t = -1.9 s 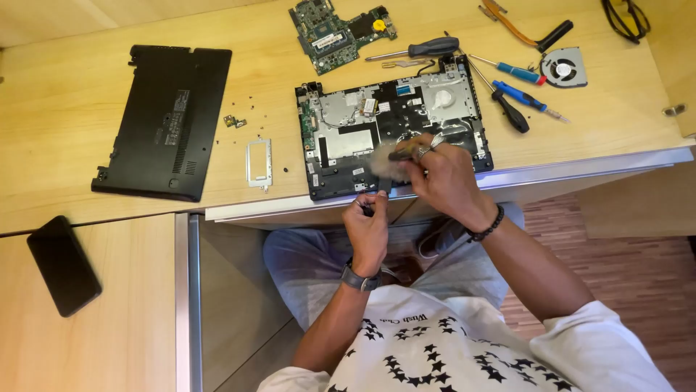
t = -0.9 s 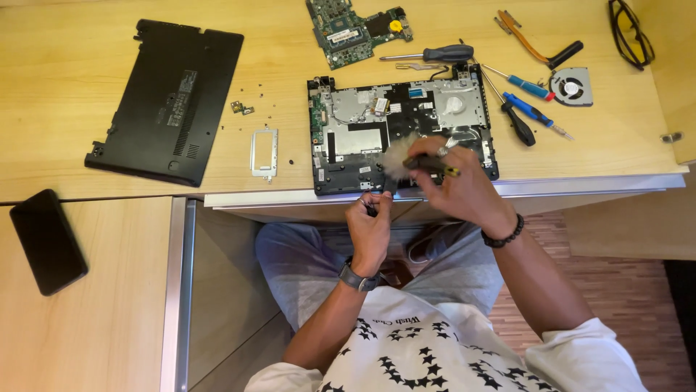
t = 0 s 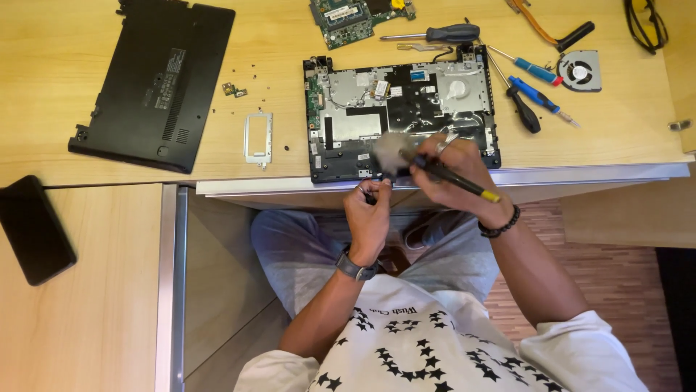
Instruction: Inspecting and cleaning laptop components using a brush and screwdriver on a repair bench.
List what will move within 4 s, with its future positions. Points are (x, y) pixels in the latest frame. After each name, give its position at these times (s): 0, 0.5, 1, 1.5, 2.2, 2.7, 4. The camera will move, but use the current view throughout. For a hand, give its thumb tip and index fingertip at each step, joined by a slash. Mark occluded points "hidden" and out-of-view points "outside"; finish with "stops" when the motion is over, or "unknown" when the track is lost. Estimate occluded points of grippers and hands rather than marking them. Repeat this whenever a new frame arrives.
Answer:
black-handled dusting brush: (426, 166) (431, 185) (453, 156) (442, 172) (427, 175) (583, 121) (558, 111)
wired black laptop speakers: (372, 196) (371, 197) (388, 194) (389, 202) (387, 197) (387, 176) (418, 180)
left hand: (383, 180)/(388, 193) (382, 183)/(387, 197) (391, 188)/(393, 186) (397, 185)/(398, 189) (398, 184)/(398, 178) (387, 182)/(394, 173) (427, 173)/(428, 141)
right hand: (420, 167)/(418, 163) (416, 188)/(423, 188) (442, 161)/(451, 162) (430, 173)/(433, 163) (427, 181)/(423, 171) (568, 129)/(574, 149) (468, 147)/(454, 161)

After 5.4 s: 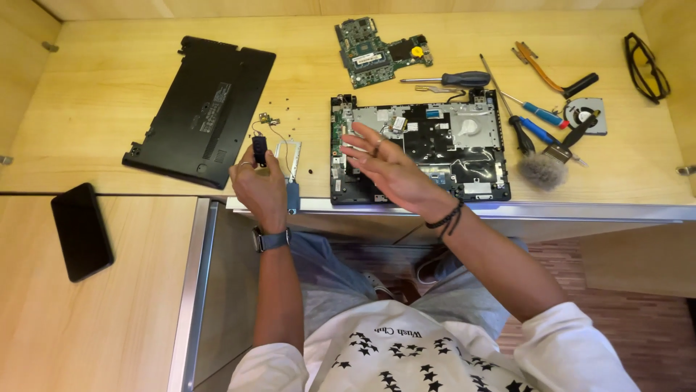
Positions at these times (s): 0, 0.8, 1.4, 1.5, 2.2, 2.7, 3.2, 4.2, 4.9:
opened laptop chassis: (419, 150) (419, 150) (419, 150) (419, 150) (420, 150) (432, 136) (435, 126) (444, 158) (430, 161)
left hand: (269, 157)/(254, 150) (344, 156)/(333, 141) (344, 150)/(327, 127) (340, 149)/(325, 126) (339, 147)/(328, 132) (346, 137)/(331, 116) (340, 127)/(325, 104) (356, 159)/(347, 144) (340, 156)/(335, 144)
right hand: (360, 163)/(355, 127) (408, 139)/(409, 121) (401, 124)/(390, 108) (410, 119)/(405, 96) (486, 142)/(504, 129) (518, 132)/(530, 117) (526, 128)/(537, 113) (537, 169)/(536, 147) (521, 192)/(529, 161)

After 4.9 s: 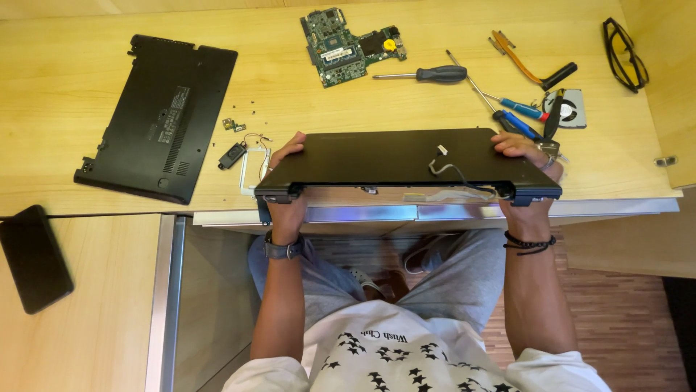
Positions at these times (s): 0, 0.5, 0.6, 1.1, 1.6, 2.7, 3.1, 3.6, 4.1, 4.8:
opened laptop chassis: (405, 163) (366, 178) (359, 173) (335, 142) (377, 145) (383, 166) (373, 173) (379, 170) (392, 175) (410, 188)
left hand: (308, 162)/(303, 148) (301, 176)/(288, 146) (289, 164)/(289, 147) (284, 160)/(307, 158) (288, 156)/(307, 159) (256, 169)/(265, 150) (256, 195)/(254, 156) (257, 208)/(262, 160) (284, 219)/(271, 169) (317, 266)/(292, 202)
right hand: (501, 190)/(507, 156) (470, 154)/(464, 160) (465, 148)/(459, 152) (429, 132)/(442, 109) (510, 142)/(518, 138) (492, 164)/(492, 138) (484, 181)/(501, 139) (479, 182)/(488, 136) (476, 184)/(482, 139) (472, 185)/(478, 143)

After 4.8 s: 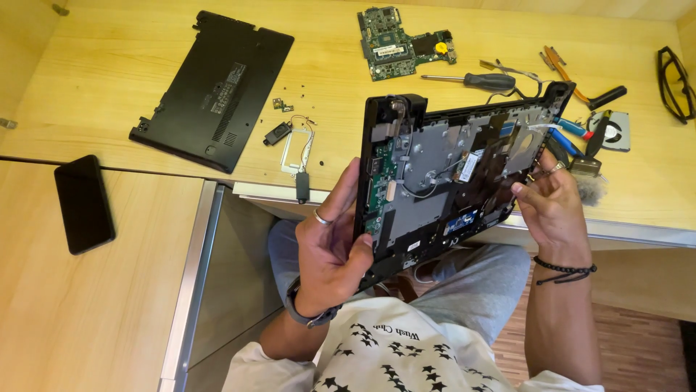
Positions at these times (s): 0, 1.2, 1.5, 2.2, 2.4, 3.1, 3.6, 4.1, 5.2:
opened laptop chassis: (457, 176) (458, 191) (461, 196) (474, 200) (472, 197) (428, 193) (437, 186) (439, 162) (449, 154)
long black-handled screwdriver: (517, 93) (517, 93) (517, 93) (517, 93) (517, 93) (517, 93) (546, 124) (550, 102) (420, 49)
left hand: (365, 233)/(354, 168) (350, 231)/(334, 174) (352, 228)/(322, 174) (343, 228)/(314, 177) (351, 227)/(321, 163) (335, 180)/(316, 168) (353, 170)/(337, 157) (366, 152)/(350, 140) (385, 146)/(369, 121)
right hand: (510, 187)/(521, 148) (530, 194)/(545, 153) (546, 198)/(568, 148) (578, 209)/(611, 160) (571, 205)/(599, 158) (585, 131)/(585, 120) (571, 127)/(560, 124) (569, 117)/(570, 113) (455, 29)/(418, 56)

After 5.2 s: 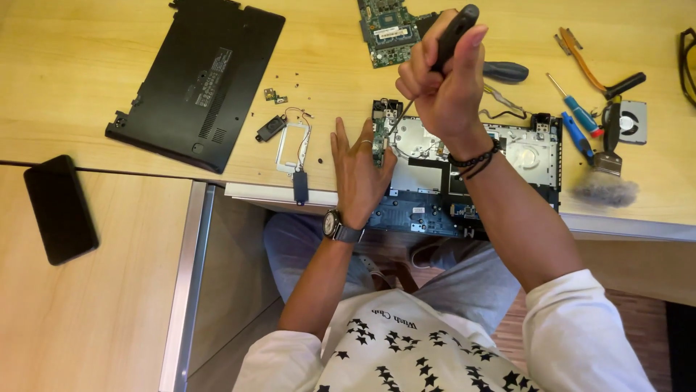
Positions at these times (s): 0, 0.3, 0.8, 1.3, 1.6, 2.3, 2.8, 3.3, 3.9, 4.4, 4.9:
long black-handled screwdriver: (437, 57) (417, 54) (396, 52) (413, 50) (428, 25) (434, 32) (419, 37) (410, 52) (407, 51) (402, 48) (403, 43)
left hand: (387, 148)/(368, 121) (386, 147)/(368, 122) (385, 145)/(373, 119) (410, 41)/outside (442, 32)/(461, 5) (475, 9)/(463, 40) (425, 18)/(446, 21) (438, 29)/(450, 38) (440, 32)/(443, 17) (432, 38)/(434, 8) (434, 37)/(416, 2)
right hand: (480, 34)/(430, 59) (461, 34)/(416, 58) (436, 34)/(396, 42) (433, 35)/(411, 77) (445, 26)/(412, 32) (424, 69)/(409, 53) (409, 72)/(387, 63) (405, 70)/(383, 63) (418, 63)/(392, 70) (417, 50)/(390, 72) (412, 66)/(391, 54)

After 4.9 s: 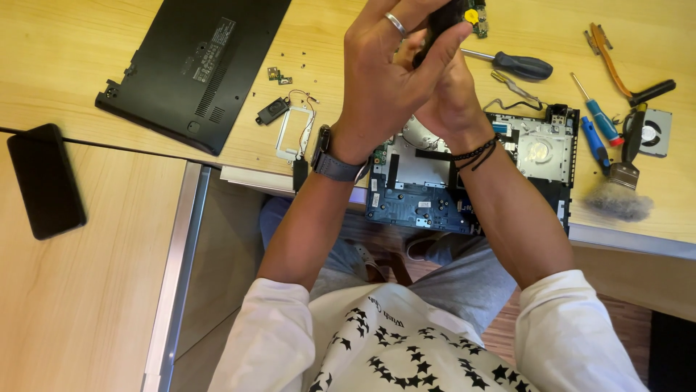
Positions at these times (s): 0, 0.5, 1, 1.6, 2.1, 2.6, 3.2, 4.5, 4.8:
long black-handled screwdriver: (435, 33) (424, 37) (423, 47) (386, 22) (311, 57) (222, 83) (319, 68) (584, 65) (584, 65)
left hand: (465, 27)/outside (469, 33)/outside (466, 30)/outside (413, 15)/outside (286, 27)/outside (180, 50)/(145, 15) (254, 47)/(222, 18) (395, 140)/(380, 126) (388, 156)/(374, 138)
right hand: (435, 58)/(412, 42) (421, 64)/(399, 37) (425, 55)/(414, 64) (411, 81)/(405, 69) (389, 107)/(389, 106) (354, 94)/(365, 102) (398, 123)/(395, 125) (539, 127)/(564, 104) (404, 130)/(411, 127)

